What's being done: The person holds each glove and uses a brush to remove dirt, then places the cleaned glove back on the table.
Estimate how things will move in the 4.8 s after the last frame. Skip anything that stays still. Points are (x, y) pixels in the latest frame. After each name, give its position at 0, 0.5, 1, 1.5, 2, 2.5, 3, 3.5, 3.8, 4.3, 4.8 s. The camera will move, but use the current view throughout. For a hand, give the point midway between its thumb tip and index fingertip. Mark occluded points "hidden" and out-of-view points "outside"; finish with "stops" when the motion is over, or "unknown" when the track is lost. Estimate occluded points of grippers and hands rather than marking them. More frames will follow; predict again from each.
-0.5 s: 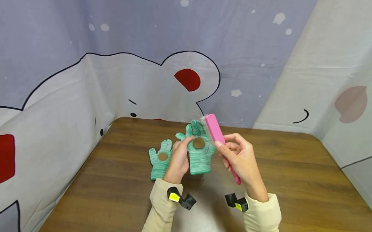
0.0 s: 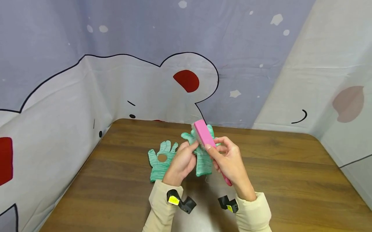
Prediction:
pink cleaning brush: (210, 146) (214, 145) (206, 145) (210, 144) (214, 142) (205, 146) (211, 143) (214, 141) (215, 142) (220, 138) (220, 141)
green knit glove: (202, 152) (198, 150) (197, 150) (199, 149) (198, 149) (196, 153) (198, 151) (202, 152) (202, 153) (198, 147) (196, 147)
left hand: (201, 138) (196, 136) (194, 134) (193, 140) (191, 139) (192, 135) (194, 141) (196, 145) (197, 147) (193, 144) (188, 141)
right hand: (209, 145) (212, 144) (204, 144) (208, 143) (210, 141) (201, 147) (207, 143) (211, 141) (212, 141) (216, 138) (217, 139)

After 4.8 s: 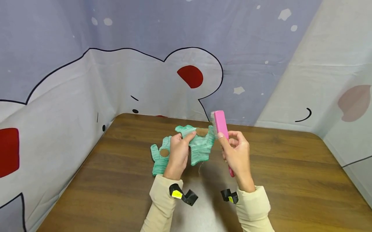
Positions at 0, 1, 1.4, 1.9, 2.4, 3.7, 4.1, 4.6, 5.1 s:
pink cleaning brush: (223, 137) (221, 137) (220, 138) (211, 140) (218, 137) (216, 138) (217, 138) (230, 135) (220, 138)
green knit glove: (199, 142) (206, 148) (199, 146) (201, 148) (203, 149) (201, 147) (203, 148) (202, 144) (198, 142)
left hand: (191, 137) (201, 144) (196, 136) (197, 140) (200, 146) (196, 146) (196, 146) (195, 142) (199, 130)
right hand: (220, 135) (219, 136) (217, 140) (208, 141) (214, 137) (213, 137) (215, 136) (226, 134) (218, 138)

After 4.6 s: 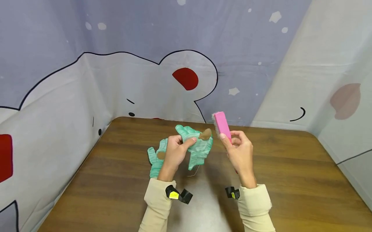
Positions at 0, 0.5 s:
pink cleaning brush: (226, 135) (216, 139)
left hand: (192, 144) (195, 132)
right hand: (222, 135) (213, 139)

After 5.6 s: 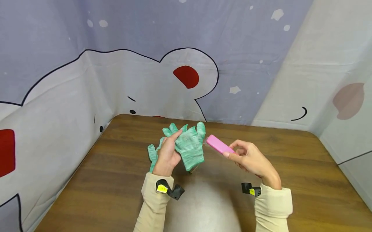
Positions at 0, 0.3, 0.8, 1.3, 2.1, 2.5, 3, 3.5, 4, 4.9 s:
pink cleaning brush: (227, 151) (236, 151) (237, 157) (239, 153) (234, 154) (232, 154) (231, 153) (229, 148) (212, 136) (207, 138)
green knit glove: (189, 146) (199, 148) (215, 159) (214, 158) (210, 161) stops
green knit glove: (155, 156) (155, 156) (155, 156) (155, 156) (166, 156) (168, 155) (170, 150) (183, 138) (194, 136) (190, 140)
left hand: (183, 129) (196, 133) (216, 152) (208, 144) (158, 151) (162, 149) (165, 143) (177, 131) (190, 134) (193, 137)
right hand: (226, 153) (232, 151) (234, 156) (237, 152) (232, 153) (231, 153) (229, 153) (225, 146) (207, 136) (203, 137)

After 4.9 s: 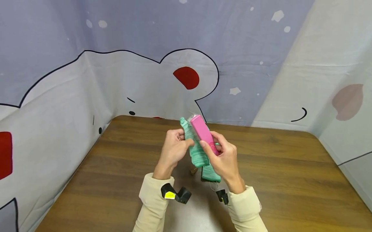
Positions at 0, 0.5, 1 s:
pink cleaning brush: (208, 140) (219, 136) (206, 142)
right hand: (205, 139) (214, 135) (205, 141)

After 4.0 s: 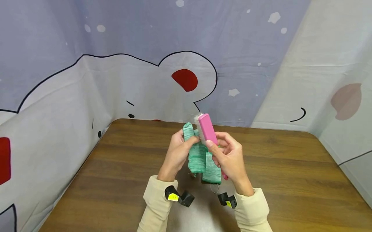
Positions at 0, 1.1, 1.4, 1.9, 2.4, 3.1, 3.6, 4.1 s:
pink cleaning brush: hidden (219, 138) (223, 137) (208, 140) (212, 140) (214, 138) (204, 142) (199, 146)
green knit glove: hidden (204, 147) (199, 147) (196, 147) (198, 144) (194, 146) (189, 145) (177, 140)

